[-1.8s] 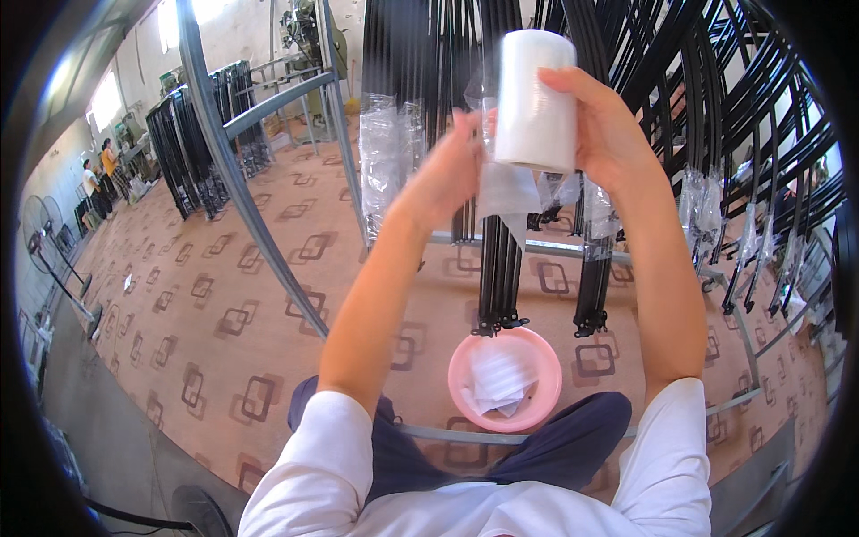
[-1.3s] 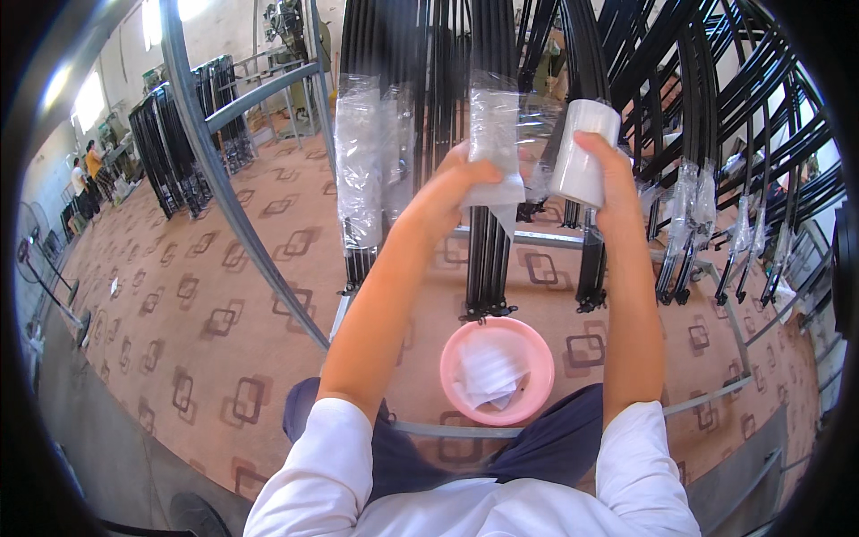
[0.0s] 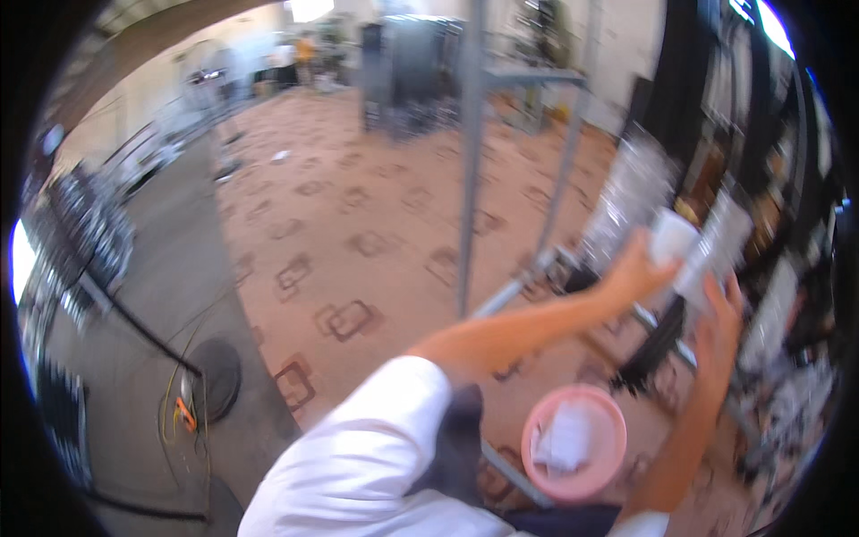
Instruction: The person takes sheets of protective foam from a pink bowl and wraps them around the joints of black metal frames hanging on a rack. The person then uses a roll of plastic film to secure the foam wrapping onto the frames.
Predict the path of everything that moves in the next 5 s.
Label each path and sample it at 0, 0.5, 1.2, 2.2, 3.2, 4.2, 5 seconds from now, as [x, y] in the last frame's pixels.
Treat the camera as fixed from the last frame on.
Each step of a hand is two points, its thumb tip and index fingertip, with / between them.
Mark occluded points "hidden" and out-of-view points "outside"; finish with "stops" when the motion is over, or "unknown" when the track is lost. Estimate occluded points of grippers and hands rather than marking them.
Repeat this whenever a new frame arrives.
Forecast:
roll of clear plastic film: [671, 239] [718, 337] [722, 360] [750, 291] [623, 260] [686, 361] [632, 245]
left hand: [671, 263]/[652, 245] [705, 357]/[711, 300] [712, 258]/[712, 268] [703, 267]/[696, 253] [650, 255]/[642, 245] [701, 250]/[705, 276] [654, 248]/[640, 226]
right hand: [710, 279]/[711, 259] [731, 314]/[711, 284] [760, 346]/[738, 320] [743, 263]/[769, 280] [702, 267]/[682, 247] [677, 381]/[685, 333] [668, 271]/[645, 246]

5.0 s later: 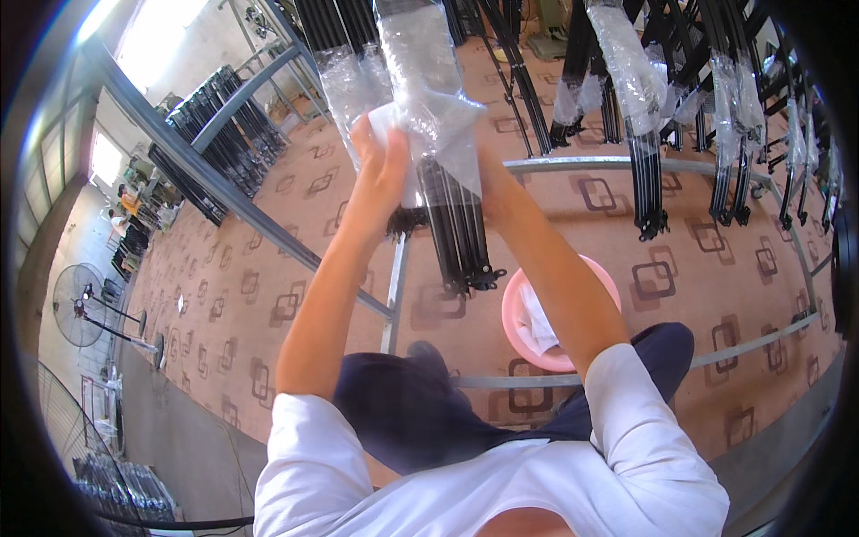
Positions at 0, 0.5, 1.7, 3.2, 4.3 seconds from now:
roll of clear plastic film: [392, 141] [402, 152] [538, 324] [491, 345] [531, 440]
left hand: [402, 126]/[394, 116] [413, 150]/[421, 149] [504, 383]/[548, 290] [471, 363]/[495, 330] [507, 445]/[547, 421]
right hand: [445, 127]/[413, 127] [432, 169]/[446, 142] [470, 145]/[436, 127] [573, 369]/[563, 366] [708, 420]/[692, 423]

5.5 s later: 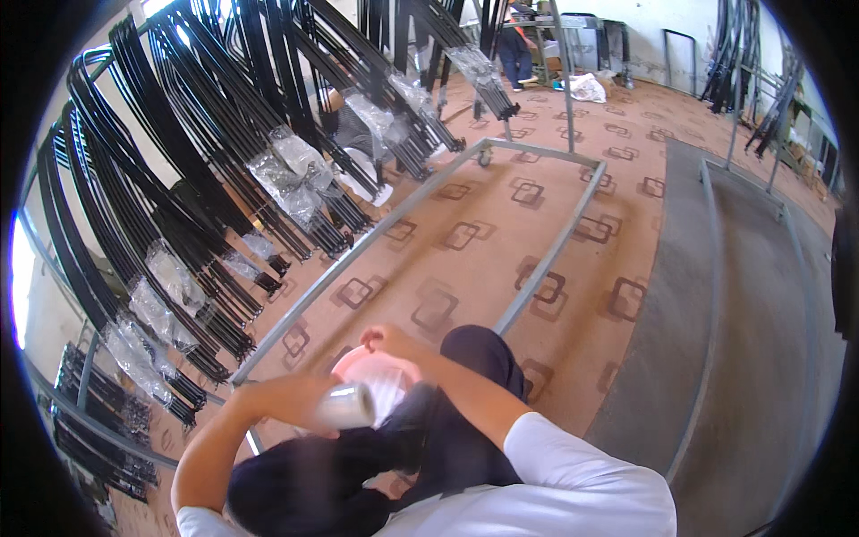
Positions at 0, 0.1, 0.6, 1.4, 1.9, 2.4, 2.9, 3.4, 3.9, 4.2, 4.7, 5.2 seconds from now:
roll of clear plastic film: [344, 407] [369, 389] [455, 358] [385, 323] [402, 320] [426, 337] [468, 335] [671, 181] hidden hidden outside outside
left hand: [332, 438]/[344, 393] [351, 430]/[374, 378] [422, 385]/[445, 351] [366, 315]/[401, 310] [379, 314]/[418, 311] [409, 320]/[447, 322] [452, 328]/[478, 342] [495, 272]/[490, 282] outside unknown
right hand: [374, 348]/[365, 344] [394, 337]/[386, 331] [486, 315]/[484, 308] [399, 318]/[395, 320] [416, 314]/[422, 326] [425, 319]/[428, 313] [488, 309]/[465, 315] [695, 165]/[649, 157] unknown

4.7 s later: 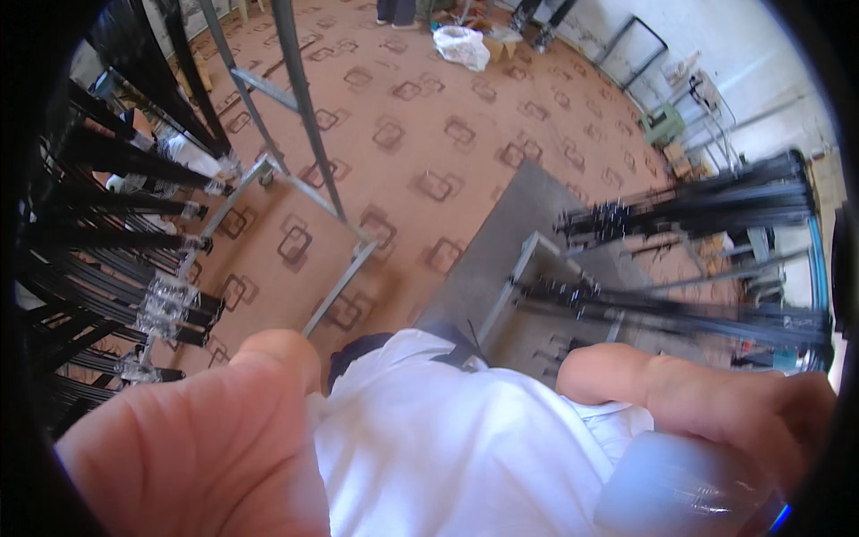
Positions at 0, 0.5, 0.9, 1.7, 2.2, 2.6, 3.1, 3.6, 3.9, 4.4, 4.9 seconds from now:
roll of clear plastic film: [685, 490] [464, 32] outside outside [206, 16] [179, 44] [167, 64] [159, 74] [152, 80] [141, 91] [143, 91]

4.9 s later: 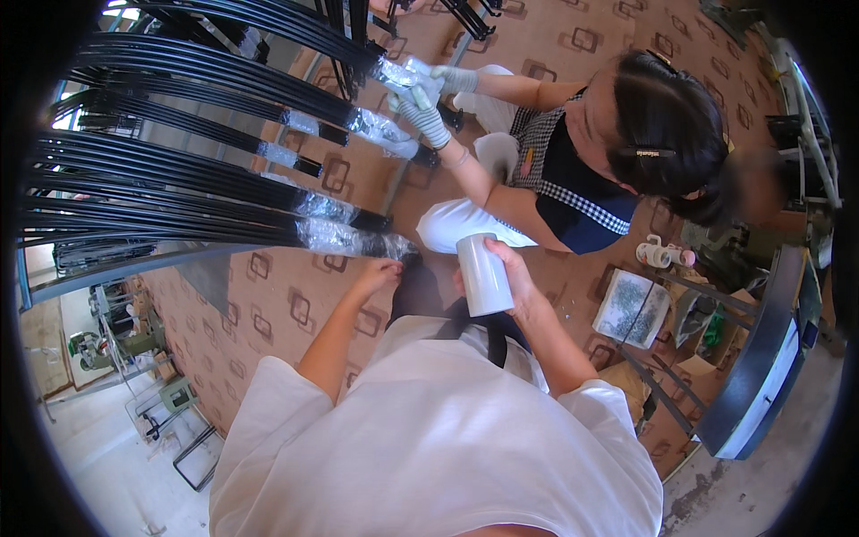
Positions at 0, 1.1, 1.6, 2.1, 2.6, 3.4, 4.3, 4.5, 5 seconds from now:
roll of clear plastic film: [485, 274] [484, 284] [484, 299] [456, 247] [433, 275] [451, 280] stops
left hand: [397, 267]/[402, 264] [404, 218]/[410, 212] [398, 109]/[414, 86] [402, 214]/[407, 205] [378, 310]/[383, 305] [384, 310]/[389, 306] stops
right hand: [492, 237]/[460, 255] [491, 249]/[461, 265] [495, 269]/[465, 280] [465, 209]/[432, 227] [426, 239]/[405, 258] [450, 242]/[425, 264] stops

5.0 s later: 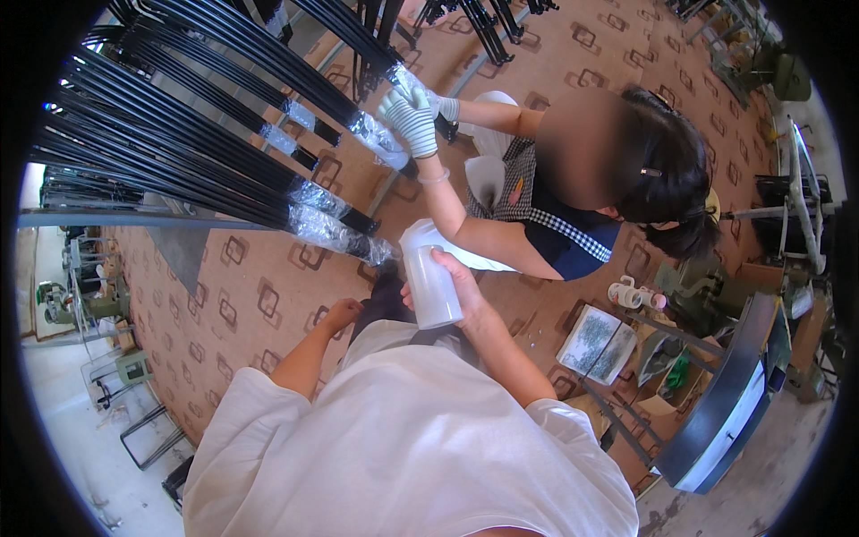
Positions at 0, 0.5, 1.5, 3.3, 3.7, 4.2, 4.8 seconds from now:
roll of clear plastic film: [432, 286] [429, 281] [417, 251] [372, 299] [404, 275] [397, 277] [388, 279]
left hand: [357, 311]/[362, 309] [363, 305]/[368, 303] [359, 319]/[364, 316] [203, 158]/[207, 125] [335, 289]/[337, 265] [345, 270]/[349, 249] [380, 239]/[380, 216]
right hand: [437, 248]/[408, 267] [432, 244]/[406, 262] [415, 215]/[401, 229] [364, 256]/[344, 279] [407, 230]/[380, 254] [395, 239]/[368, 244] [400, 209]/[349, 209]

